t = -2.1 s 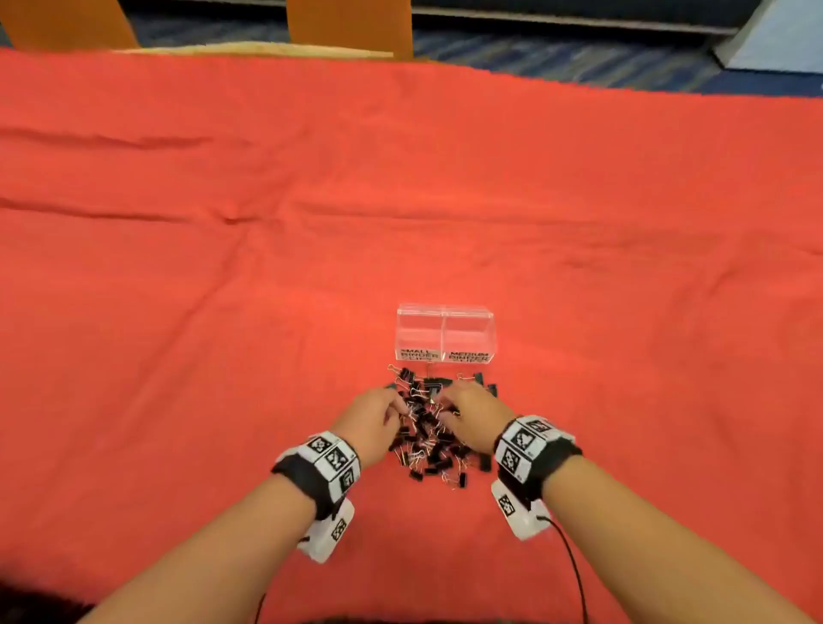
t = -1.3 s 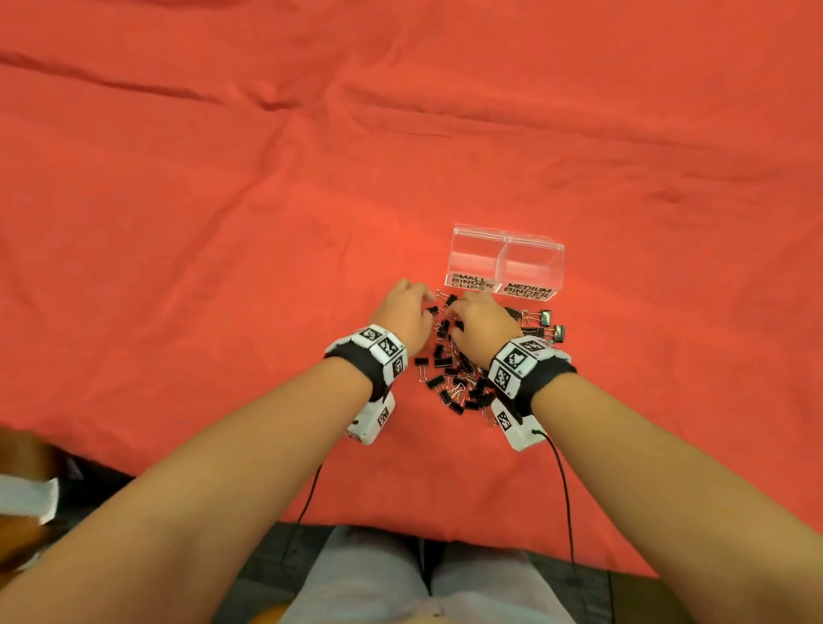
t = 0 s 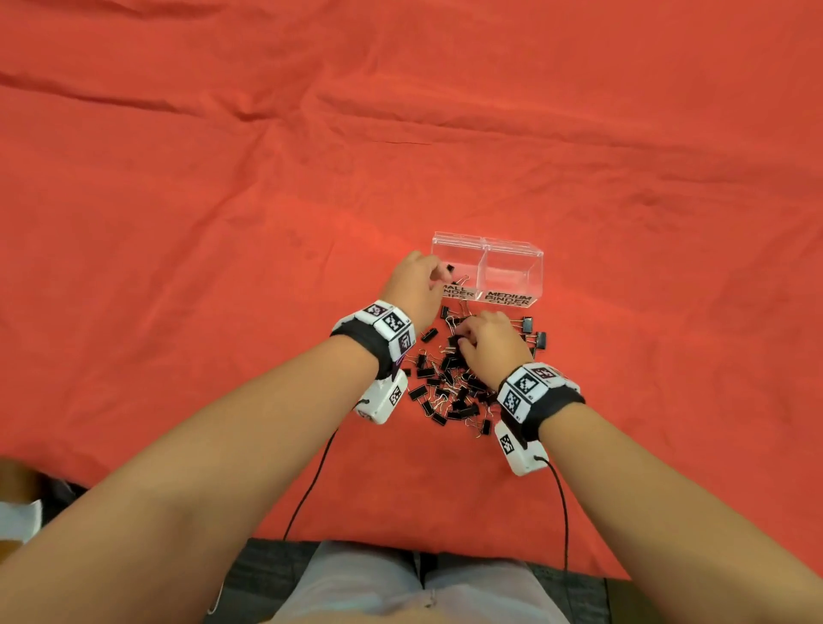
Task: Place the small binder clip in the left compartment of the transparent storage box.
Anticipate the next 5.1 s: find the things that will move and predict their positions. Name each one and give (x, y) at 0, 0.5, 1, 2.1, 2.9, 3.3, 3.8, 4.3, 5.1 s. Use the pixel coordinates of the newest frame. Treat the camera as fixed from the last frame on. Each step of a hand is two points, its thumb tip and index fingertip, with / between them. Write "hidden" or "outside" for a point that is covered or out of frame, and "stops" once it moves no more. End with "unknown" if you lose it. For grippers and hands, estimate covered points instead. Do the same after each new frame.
left hand: (435, 281)/(447, 280) (423, 324)/(421, 313) (436, 323)/(441, 309) (460, 255)/(460, 255) (405, 375)/(406, 357) (403, 381)/(406, 364) (405, 374)/(420, 348) (415, 365)/(414, 343) (415, 361)/(416, 348)
right hand: (464, 336)/(458, 333) (449, 325)/(460, 317) (463, 338)/(463, 337) (501, 335)/(489, 330) (441, 358)/(436, 339) (444, 368)/(438, 353) (442, 363)/(440, 348) (465, 339)/(458, 336) (440, 374)/(452, 367)

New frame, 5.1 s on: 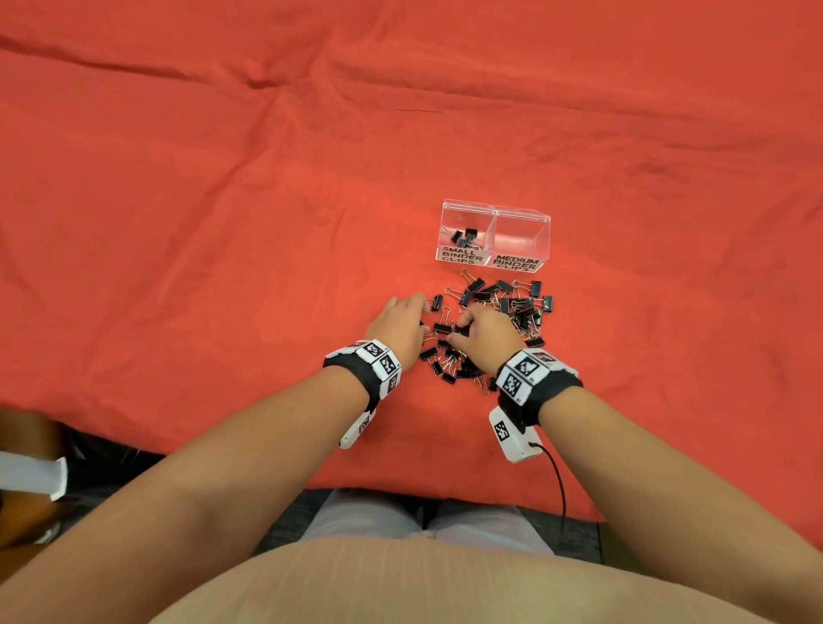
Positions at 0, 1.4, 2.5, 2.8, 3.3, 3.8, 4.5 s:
left hand: (426, 322)/(427, 309) (431, 310)/(430, 303) (427, 358)/(434, 347) (424, 348)/(421, 334) (416, 336)/(416, 330) (435, 339)/(442, 336) (457, 348)/(448, 343)
right hand: (451, 334)/(462, 327) (478, 301)/(466, 301) (457, 347)/(450, 342) (464, 340)/(460, 338) (449, 347)/(440, 336) (488, 319)/(485, 316) (472, 354)/(471, 342)

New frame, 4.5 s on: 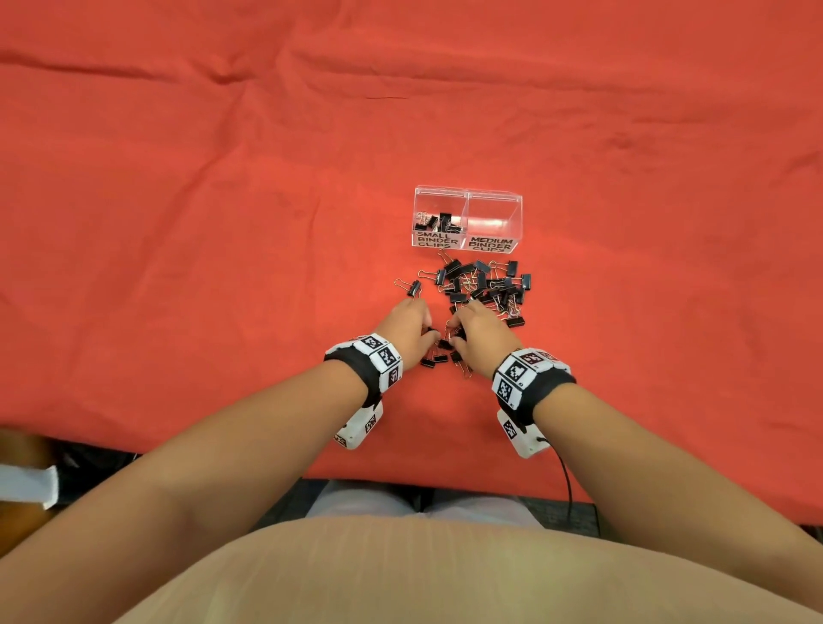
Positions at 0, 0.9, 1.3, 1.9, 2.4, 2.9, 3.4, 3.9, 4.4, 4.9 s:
small black binder clip: hidden (468, 248) (437, 219) hidden hidden hidden hidden hidden hidden hidden
small black binder clip: hidden hidden hidden hidden (475, 365) (475, 365) (482, 360) (463, 224) hidden hidden
left hand: (437, 332)/(427, 326) (440, 198)/(439, 192) (411, 292)/(421, 289) (418, 356)/(421, 341) (435, 360)/(446, 338) (438, 357)/(437, 344) (423, 343)/(426, 335) (424, 338)/(432, 324) (431, 234)/(434, 229) (461, 255)/(468, 231)
right hand: (453, 336)/(451, 324) (470, 237)/(469, 250) (446, 212)/(442, 207) (449, 346)/(436, 338) (489, 299)/(474, 297) (482, 337)/(481, 343) (479, 367)/(478, 359) (467, 229)/(466, 228) (479, 241)/(471, 238) (502, 308)/(494, 302)

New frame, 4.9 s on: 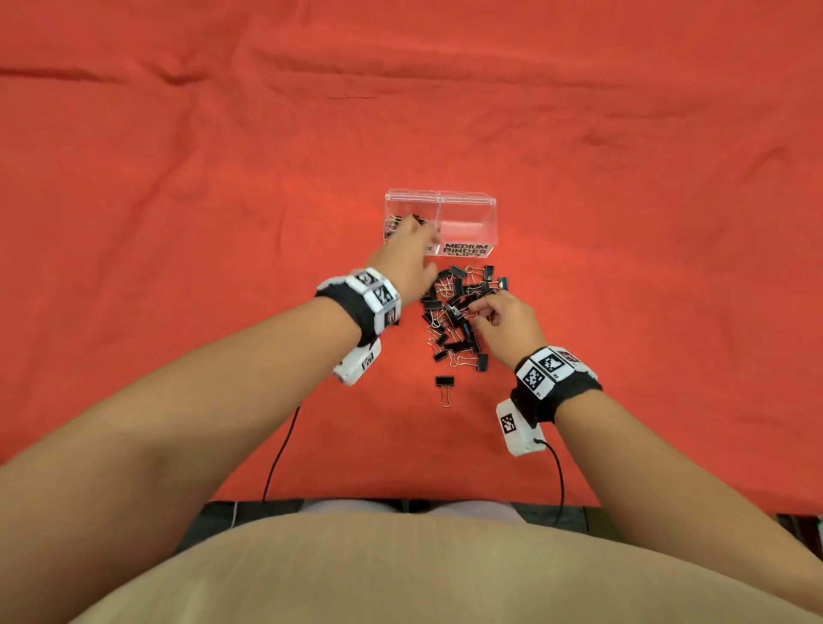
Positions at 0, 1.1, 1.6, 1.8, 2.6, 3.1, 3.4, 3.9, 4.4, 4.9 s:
left hand: (434, 264)/(440, 238) (420, 317)/(423, 314) (440, 323)/(435, 310) (425, 319)/(427, 308) (400, 229)/(413, 223) (408, 334)/(402, 317) (391, 322)/(396, 318) (408, 320)/(425, 312) (423, 309)/(410, 305) (408, 309)/(408, 301)
right hand: (479, 316)/(470, 309) (453, 339)/(466, 335) (478, 268)/(475, 260) (446, 228)/(441, 225) (435, 301)/(431, 291) (456, 300)/(458, 295) (461, 288)/(453, 293) (453, 297)/(457, 295) (469, 323)/(468, 327) (447, 336)/(461, 324)

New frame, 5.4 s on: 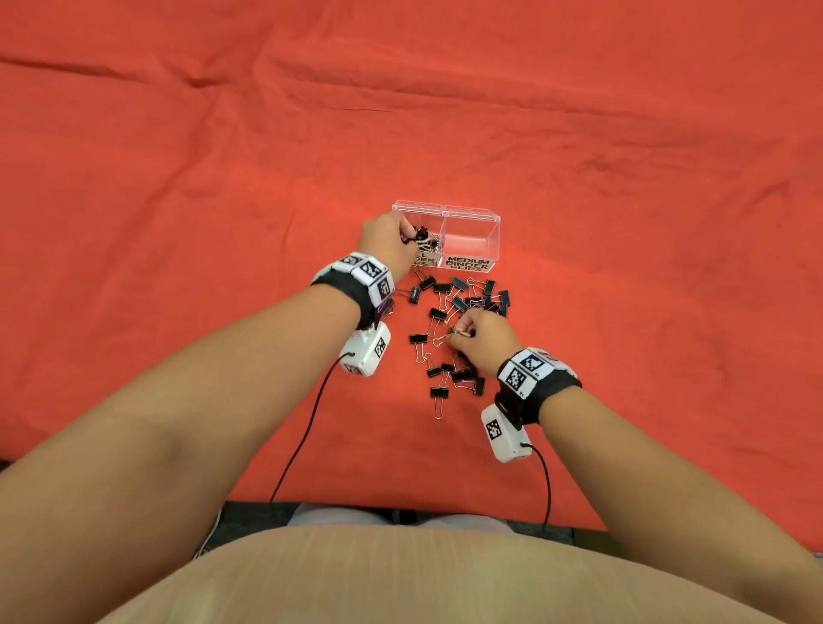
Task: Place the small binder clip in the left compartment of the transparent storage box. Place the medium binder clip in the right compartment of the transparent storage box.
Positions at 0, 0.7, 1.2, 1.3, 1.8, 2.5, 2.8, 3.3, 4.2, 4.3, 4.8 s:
small black binder clip: hidden hidden hidden hidden hidden hidden (416, 363) (416, 363) (413, 356) (411, 349) (415, 225)
left hand: (407, 243)/(413, 238) (406, 295)/(415, 290) (410, 348)/(416, 338) (419, 344)/(423, 335) (421, 336)/(436, 320) (428, 352)/(424, 350) (416, 325)/(418, 311) (398, 335)/(417, 332) (413, 355)/(414, 348) (408, 349)/(409, 343) (403, 216)/(409, 218)
right hand: (451, 337)/(460, 337) (424, 237)/(426, 230) (504, 320)/(496, 315) (500, 331)/(498, 331) (509, 342)/(508, 343) (474, 342)/(465, 330) (462, 349)/(464, 335) (461, 334)/(464, 327) (437, 236)/(435, 226) (429, 225)/(427, 218) (474, 320)/(467, 322)

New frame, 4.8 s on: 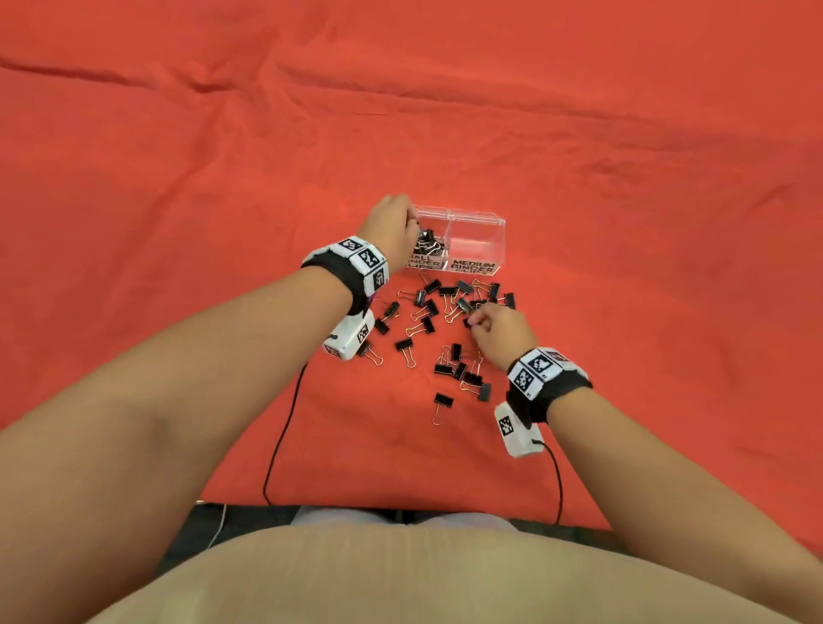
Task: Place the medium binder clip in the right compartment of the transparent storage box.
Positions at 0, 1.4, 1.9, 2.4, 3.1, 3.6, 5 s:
left hand: (408, 219)/(413, 222) (465, 346)/(466, 337) (477, 305)/(482, 299) (476, 319)/(476, 315) (429, 286)/(431, 277) (408, 235)/(416, 199) (454, 319)/(459, 311)
right hand: (479, 322)/(471, 324) (503, 334)/(514, 331) (526, 322)/(520, 322) (509, 341)/(511, 336) (476, 348)/(485, 345) (478, 272)/(477, 269) (492, 326)/(495, 324)

